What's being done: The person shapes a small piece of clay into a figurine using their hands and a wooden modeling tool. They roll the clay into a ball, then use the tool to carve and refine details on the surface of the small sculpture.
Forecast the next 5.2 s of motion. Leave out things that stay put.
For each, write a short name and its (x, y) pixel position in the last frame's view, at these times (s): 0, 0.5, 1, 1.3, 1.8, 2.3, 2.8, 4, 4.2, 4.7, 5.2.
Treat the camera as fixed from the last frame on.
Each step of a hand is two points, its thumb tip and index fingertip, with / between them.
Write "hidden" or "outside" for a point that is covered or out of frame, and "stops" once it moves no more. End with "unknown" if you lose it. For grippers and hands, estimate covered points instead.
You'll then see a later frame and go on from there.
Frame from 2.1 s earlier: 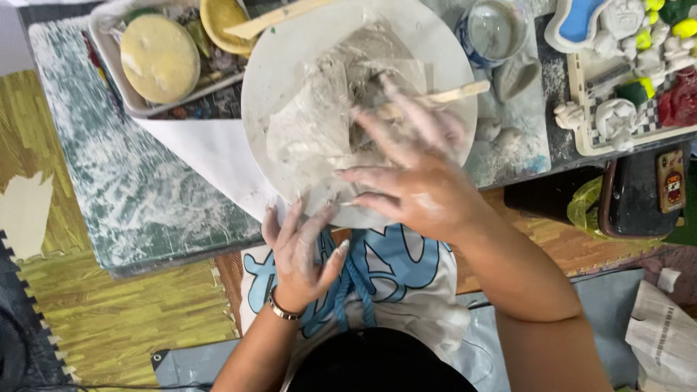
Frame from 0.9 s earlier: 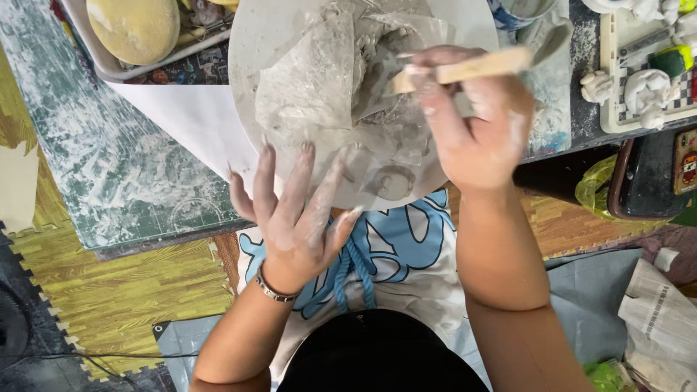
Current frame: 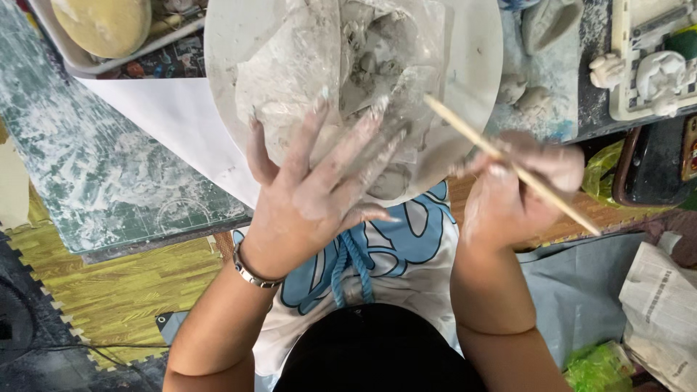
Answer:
wooden modeling knife: (512, 166) (501, 223) (498, 238) (497, 225) (463, 244) (498, 240) (510, 232) (486, 214) (484, 213) (485, 214) (486, 222)
small round clay figurine: (392, 180) (399, 173) (407, 166) hidden hidden hidden hidden hidden hidden hidden hidden
left hand: (385, 219)/(390, 146) (407, 190)/(389, 157) (401, 191)/(390, 157) (403, 190)/(401, 153) (394, 191)/(410, 162) (405, 206)/(412, 166) (407, 201)/(402, 164) (393, 178)/(401, 152) stops
right hand: (507, 158)/(514, 153) (480, 227)/(480, 209) (483, 234)/(468, 221) (495, 205)/(476, 199) (406, 217)/(421, 203) (478, 226)/(459, 205) (505, 213)/(474, 195) (477, 202)/(440, 187) (476, 194)/(439, 187) (473, 186)/(437, 193) (470, 190)/(441, 203)

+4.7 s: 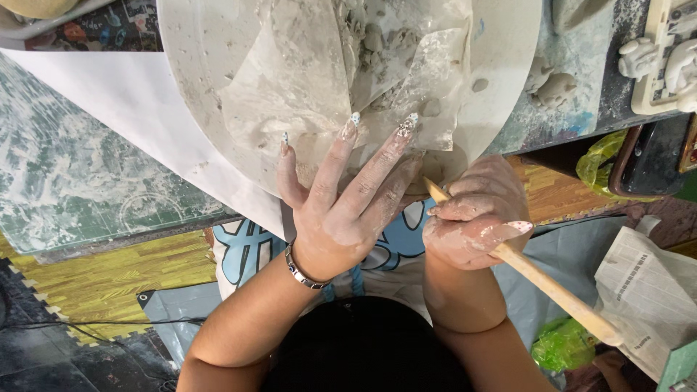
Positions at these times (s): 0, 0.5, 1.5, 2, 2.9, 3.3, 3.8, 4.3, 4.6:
wooden modeling knife: (517, 261) (516, 267) (446, 48) (430, 13) stops
small oblong clay piece: hidden hidden hidden hidden hidden hidden (301, 277) (302, 296) (304, 291)
left hand: (397, 188)/(409, 159) (397, 186)/(411, 156) (337, 186)/(336, 167) (304, 194)/(296, 180) (337, 259)/(356, 241) (337, 262)/(353, 249) (164, 201)/(293, 110) (119, 214)/(249, 86) (142, 226)/(241, 108)
right hand: (503, 222)/(450, 210) (496, 222)/(453, 220) (471, 38)/outside (446, 103)/outside (326, 321)/(326, 263) (329, 305)/(335, 256) (296, 305)/(275, 255) (308, 313)/(306, 191) (313, 346)/(369, 147)

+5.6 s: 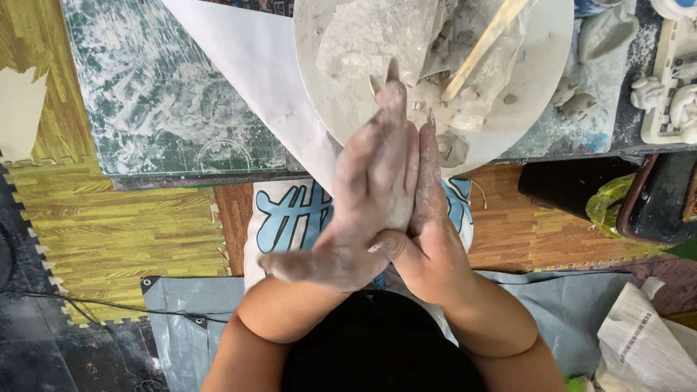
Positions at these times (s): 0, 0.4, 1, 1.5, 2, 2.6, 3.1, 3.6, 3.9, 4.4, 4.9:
small oblong clay piece: (369, 235) (370, 239) (375, 242) (379, 245) (386, 243) hidden hidden hidden hidden hidden hidden
left hand: (256, 255)/(368, 136) (238, 174)/(348, 85) (265, 233)/(321, 109) (258, 164)/(370, 82) (277, 145)/(389, 86) (413, 245)/(422, 235) (424, 243)/(431, 229) (424, 247)/(426, 225) (420, 228)/(422, 226) (409, 217)/(415, 208) (410, 218)/(417, 204)
right hand: (366, 238)/(431, 132) (386, 254)/(409, 155) (373, 227)/(422, 162) (392, 279)/(366, 215) (376, 271)/(378, 226) (407, 257)/(425, 207) (410, 251)/(417, 215) (408, 247)/(417, 215) (406, 246)/(417, 207) (404, 239)/(417, 192) (399, 229)/(417, 182)

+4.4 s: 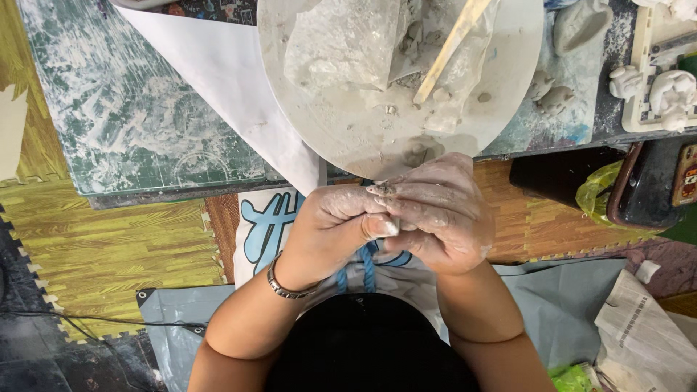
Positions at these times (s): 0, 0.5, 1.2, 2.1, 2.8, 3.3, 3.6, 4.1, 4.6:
small oblong clay piece: hidden hidden hidden hidden (406, 207) (408, 208) (386, 210) hidden hidden
left hand: (388, 224)/(395, 213) (388, 226)/(396, 210) (399, 238)/(406, 220) (393, 232)/(396, 213) (401, 219)/(390, 201) (392, 218)/(403, 208) (391, 221)/(393, 199) (391, 222)/(392, 217) (392, 223)/(396, 212)
right hand: (381, 250)/(392, 201) (377, 238)/(391, 191) (381, 245)/(391, 215) (410, 243)/(402, 208) (413, 209)/(393, 187) (415, 202)/(400, 185) (396, 218)/(386, 196) (383, 242)/(394, 194) (378, 236)/(387, 200)

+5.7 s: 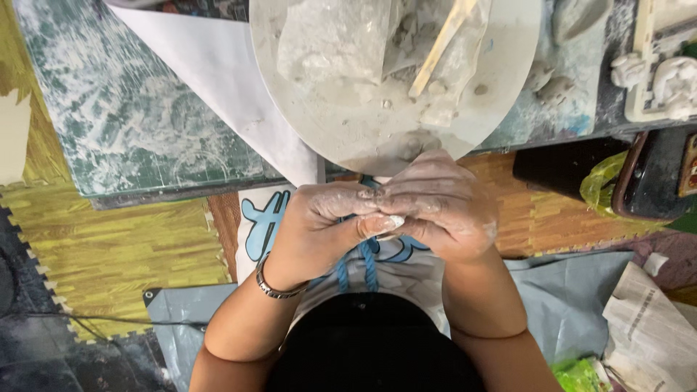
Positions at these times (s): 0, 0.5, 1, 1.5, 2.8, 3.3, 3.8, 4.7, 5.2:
small oblong clay piece: hidden (400, 222) (446, 175) (418, 158) hidden hidden hidden hidden (429, 159)
left hand: (386, 222)/(393, 210) (390, 228)/(393, 218) (398, 186)/(387, 133) (403, 182)/(397, 130) (392, 193)/(388, 141) (388, 212)/(387, 161) (395, 188)/(390, 139) (405, 186)/(399, 135) (404, 183)/(398, 133)
right hand: (381, 229)/(388, 199) (385, 238)/(398, 203) (423, 185)/(448, 157) (402, 174)/(420, 139) outside unknown

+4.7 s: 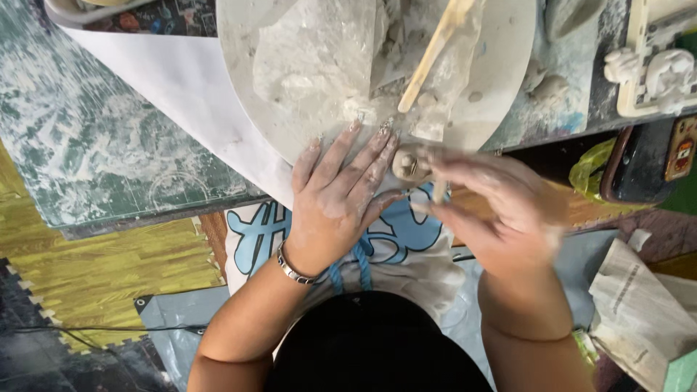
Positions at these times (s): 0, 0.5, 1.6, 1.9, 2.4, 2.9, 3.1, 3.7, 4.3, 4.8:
small round clay figurine: (411, 163) (411, 162) (407, 162) (407, 162) (410, 162) (409, 163) (406, 163) (407, 164) (349, 165) (336, 166)
left hand: (396, 197)/(388, 148) (396, 194)/(387, 145) (398, 194)/(386, 145) (397, 196)/(387, 147) (389, 195)/(389, 149) (399, 195)/(389, 145) (397, 194)/(389, 145) (395, 196)/(389, 147) (350, 214)/(321, 135) (349, 211)/(326, 158)
right hand: (427, 204)/(444, 166) (406, 186)/(423, 154) (404, 183)/(417, 154) (406, 186)/(422, 151) (396, 199)/(412, 154) (415, 184)/(424, 148) (408, 176)/(416, 148) (401, 187)/(416, 149) (413, 220)/(465, 161) (341, 238)/(393, 199)

